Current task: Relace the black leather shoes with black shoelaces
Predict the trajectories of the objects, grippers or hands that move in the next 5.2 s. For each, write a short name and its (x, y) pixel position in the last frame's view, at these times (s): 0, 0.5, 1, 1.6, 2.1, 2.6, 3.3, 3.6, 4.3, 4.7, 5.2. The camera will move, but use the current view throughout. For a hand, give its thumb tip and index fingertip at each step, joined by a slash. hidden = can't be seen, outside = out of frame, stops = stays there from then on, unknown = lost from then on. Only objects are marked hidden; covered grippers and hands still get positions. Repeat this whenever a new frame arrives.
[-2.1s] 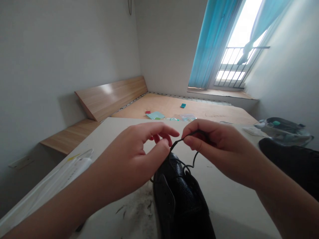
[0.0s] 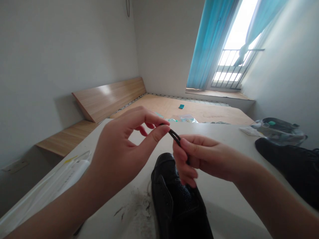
black leather shoe: (176, 199) (181, 203) (182, 206) (184, 207) (182, 205) (188, 208) (185, 211) (184, 212) (180, 200) stops
black shoelace: (178, 143) (197, 173) (216, 165) (213, 147) (223, 141) (214, 122) (172, 135) (144, 144) (189, 117) (181, 160) (160, 156)
left hand: (166, 127)/(166, 128) (178, 181)/(178, 156) (188, 197)/(181, 174) (184, 197)/(180, 169) (185, 187)/(187, 171) (195, 155)/(197, 167) unknown
right hand: (177, 139)/(184, 162) (200, 159)/(218, 172) (235, 111)/(250, 147) (238, 100)/(233, 111) (279, 78)/(302, 83) (256, 60)/(272, 70) unknown

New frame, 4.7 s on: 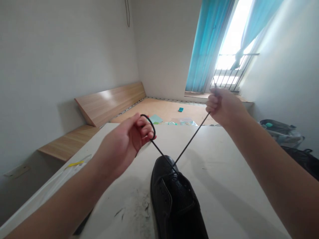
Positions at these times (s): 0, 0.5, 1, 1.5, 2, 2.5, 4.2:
black leather shoe: (175, 200) (175, 200) (175, 200) (175, 200) (175, 200) (176, 198) (178, 192)
black shoelace: (175, 161) (156, 157) (165, 174) (173, 174) (173, 174) (175, 173) (176, 169)
left hand: (142, 116)/(141, 128) (107, 96)/(109, 104) (152, 153)/(144, 161) (151, 181)/(153, 194) (152, 181)/(148, 194) (159, 182)/(160, 185) unknown
right hand: (210, 89)/(212, 92) (191, 181)/(197, 192) (192, 188)/(201, 199) (187, 182)/(190, 189) (188, 182)/(192, 187) (188, 183)/(186, 180) (170, 161)/(175, 163)

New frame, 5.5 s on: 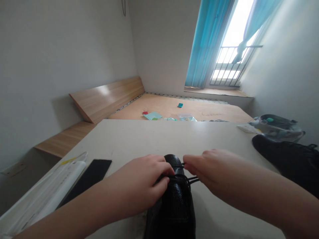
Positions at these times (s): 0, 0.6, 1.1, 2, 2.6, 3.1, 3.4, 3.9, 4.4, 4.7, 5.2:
black leather shoe: (173, 202) (176, 206) (177, 217) (171, 200) (171, 200) (171, 200) (171, 200) (168, 201) (171, 202) (176, 202) (176, 203)
black shoelace: (185, 179) (170, 178) (167, 169) (185, 162) (171, 180) (171, 181) (170, 181) (167, 181) (171, 180) (176, 178) (178, 178)
left hand: (168, 177)/(174, 180) (174, 211)/(179, 205) (184, 203)/(184, 201) (167, 142)/(171, 154) (146, 131)/(143, 149) (151, 187)/(143, 206) (151, 188)/(144, 207) (147, 193)/(137, 213) (156, 193)/(149, 207) (175, 209)/(159, 217) (158, 199)/(159, 205)
right hand: (197, 168)/(195, 178) (166, 179)/(177, 203) (163, 162)/(181, 200) (188, 116)/(186, 129) (196, 165)/(204, 176) (190, 203)/(196, 219) (189, 209)/(193, 221) (187, 204)/(183, 196) (190, 197)/(183, 199) (188, 195)/(187, 199) (191, 208)/(183, 206)

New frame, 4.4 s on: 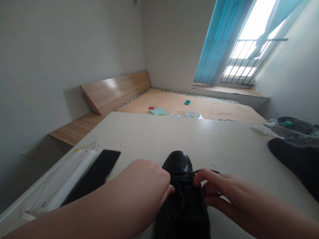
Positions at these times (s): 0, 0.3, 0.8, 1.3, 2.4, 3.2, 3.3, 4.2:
black leather shoe: (184, 199) (189, 199) (191, 201) (189, 200) hidden hidden hidden (193, 214)
black shoelace: (184, 177) (190, 175) (193, 176) (193, 178) (238, 182) (211, 187) (216, 162) (214, 168)
left hand: (169, 188)/(161, 201) (192, 207)/(173, 212) (173, 195)/(173, 200) (169, 198)/(174, 206) unknown
right hand: (205, 196)/(197, 197) (202, 193)/(202, 198) (208, 207)/(199, 204) (216, 221)/(208, 224) (225, 176)/(224, 190) (200, 166)/(202, 197) (211, 161)/(222, 208) (209, 166)/(226, 211)

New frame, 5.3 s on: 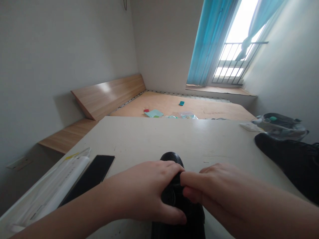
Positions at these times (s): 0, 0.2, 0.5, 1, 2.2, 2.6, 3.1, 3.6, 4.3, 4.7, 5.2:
black leather shoe: (178, 200) (174, 186) (181, 200) (178, 201) (178, 198) (178, 198) (178, 198) (178, 198) (178, 198) (178, 198) (182, 199)
black shoelace: (177, 185) (182, 181) (188, 170) (184, 163) (177, 161) (181, 179) (187, 175) (187, 163) (185, 185) (176, 181) (184, 177)
left hand: (185, 226)/(188, 179) (185, 220)/(189, 175) (189, 232)/(186, 185) (187, 173)/(184, 178) (189, 151)/(187, 177) (191, 152)/(181, 185) (184, 167)/(184, 197) (187, 176)/(185, 193) (177, 178)/(177, 193) (142, 175)/(139, 190) (179, 190)/(174, 192)
right hand: (192, 199)/(188, 209) (180, 210)/(189, 235) (173, 148)/(184, 168) (174, 137)/(182, 153) (205, 163)/(183, 189) (188, 186)/(193, 190) (179, 182)/(186, 192) (189, 137)/(194, 146) (188, 181)/(189, 182) (214, 169)/(216, 172) (191, 190)/(195, 185)

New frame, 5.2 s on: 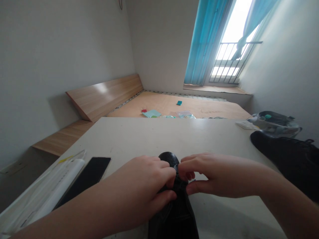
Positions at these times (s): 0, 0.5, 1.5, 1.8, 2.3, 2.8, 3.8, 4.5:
black leather shoe: (175, 202) (176, 197) (170, 194) (151, 199) (157, 193) (167, 186) stops
black shoelace: (178, 179) (173, 164) (171, 165) (171, 174) (169, 163) (170, 153) (172, 149) (169, 150)
left hand: (173, 193)/(168, 195) (163, 164)/(160, 172) (166, 163)/(162, 176) (157, 175)/(146, 187) (162, 163)/(157, 177) (165, 155)/(163, 166) (175, 149)/(169, 151) (171, 145)/(174, 148)
right hand: (186, 192)/(190, 187) (177, 163)/(187, 170) (181, 180)/(195, 182) (186, 188)/(197, 191) (177, 164)/(180, 172) (180, 154)/(183, 159) (174, 151)/(170, 151) (169, 151)/(173, 152)

